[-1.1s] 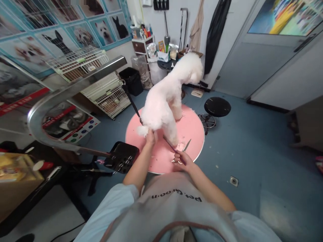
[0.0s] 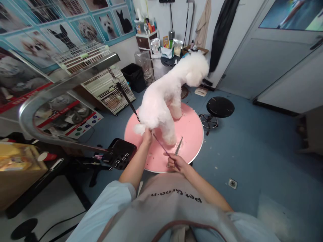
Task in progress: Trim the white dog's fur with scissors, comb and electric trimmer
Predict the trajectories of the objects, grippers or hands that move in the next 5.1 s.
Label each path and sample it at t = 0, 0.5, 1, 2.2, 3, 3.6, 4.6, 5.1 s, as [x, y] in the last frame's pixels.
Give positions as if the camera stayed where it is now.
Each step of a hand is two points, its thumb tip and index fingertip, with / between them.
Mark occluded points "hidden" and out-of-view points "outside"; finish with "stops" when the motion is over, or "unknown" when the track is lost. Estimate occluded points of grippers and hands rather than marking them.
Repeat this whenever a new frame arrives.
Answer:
silver grooming scissors: [176, 152] [182, 155] [184, 157] [173, 132] [175, 135] [174, 141] [174, 151] [163, 148]
purple metal grooming comb: [161, 146] [170, 151] [168, 159] [176, 160] stops
right hand: [170, 155]/[167, 154] [171, 158]/[170, 159] [180, 164]/[179, 165] [180, 133]/[180, 137] [179, 135]/[179, 139] [178, 140]/[177, 146] [177, 155]/[175, 156] [165, 153]/[164, 153]

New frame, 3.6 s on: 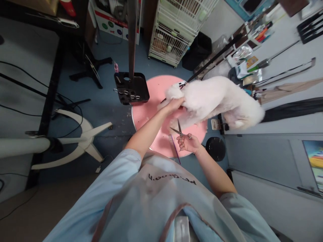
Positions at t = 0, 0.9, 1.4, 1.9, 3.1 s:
silver grooming scissors: [181, 135] [171, 141] [168, 129] [168, 123] [167, 118]
left hand: [185, 99]/[186, 104] [185, 99]/[184, 103] [185, 99]/[183, 104] [185, 97]/[181, 100] [187, 98]/[182, 102]
right hand: [185, 139]/[179, 140] [171, 146]/[167, 144] [166, 134]/[164, 133] [163, 128]/[163, 127] [165, 119]/[166, 118]

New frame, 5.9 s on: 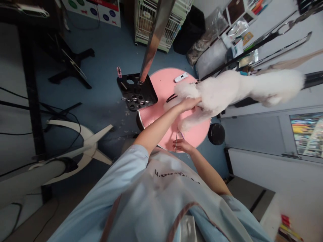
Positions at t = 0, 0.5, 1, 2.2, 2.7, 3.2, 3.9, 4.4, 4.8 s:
silver grooming scissors: [176, 141] [172, 133] [171, 132] [186, 139] [194, 138] [193, 141] [186, 141] [184, 145] [183, 148]
purple metal grooming comb: [182, 136] [182, 136] [182, 136] [182, 136] [182, 136] [182, 136] [182, 136] [184, 142] [186, 141]
left hand: [202, 98]/[198, 104] [202, 98]/[199, 105] [202, 98]/[198, 103] [201, 99]/[198, 104] [202, 103]/[200, 111] [203, 104]/[202, 112] [202, 101]/[201, 109] [200, 99]/[199, 104] [198, 97]/[197, 102]
right hand: [174, 145]/[173, 143] [168, 137]/[168, 136] [168, 137]/[167, 136] [190, 146]/[186, 146] [200, 140]/[195, 143] [199, 145]/[193, 145] [189, 148]/[185, 146] [187, 153]/[188, 151] [186, 150]/[188, 148]

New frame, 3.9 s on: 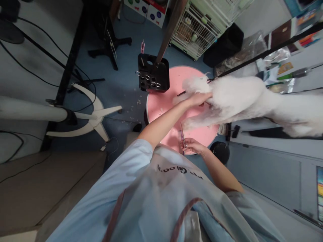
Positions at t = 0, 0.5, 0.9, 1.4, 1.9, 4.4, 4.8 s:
silver grooming scissors: [183, 139] [180, 145] [178, 148] [189, 153] [186, 144] [182, 154] [183, 134]
purple metal grooming comb: [181, 141] [181, 140] [181, 141] [185, 138] [188, 128] [182, 142] [181, 128]
left hand: [212, 94]/[209, 102] [211, 94]/[208, 98] [210, 94]/[207, 99] [209, 95]/[208, 99] [208, 95]/[207, 99] [204, 95]/[212, 99] [206, 92]/[208, 101]
right hand: [184, 146]/[180, 143] [180, 153]/[181, 153] [181, 152]/[183, 151] [192, 150]/[190, 148] [190, 146]/[188, 145] [184, 153]/[184, 153] [180, 127]/[175, 129]

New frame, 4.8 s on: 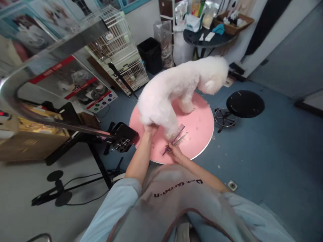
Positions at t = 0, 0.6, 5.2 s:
silver grooming scissors: [176, 143] [178, 151] [165, 143]
purple metal grooming comb: [175, 138] [176, 145] [179, 157]
left hand: [146, 114]/[154, 114] [147, 113]/[156, 114] [152, 110]/[161, 108]
right hand: [167, 143]/[168, 146] [166, 148]/[168, 151] [154, 146]/[158, 145]

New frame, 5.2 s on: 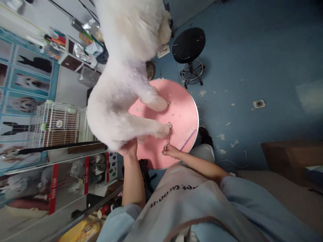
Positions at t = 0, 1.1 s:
right hand: [162, 153]/[164, 149] [174, 145]/[173, 142]

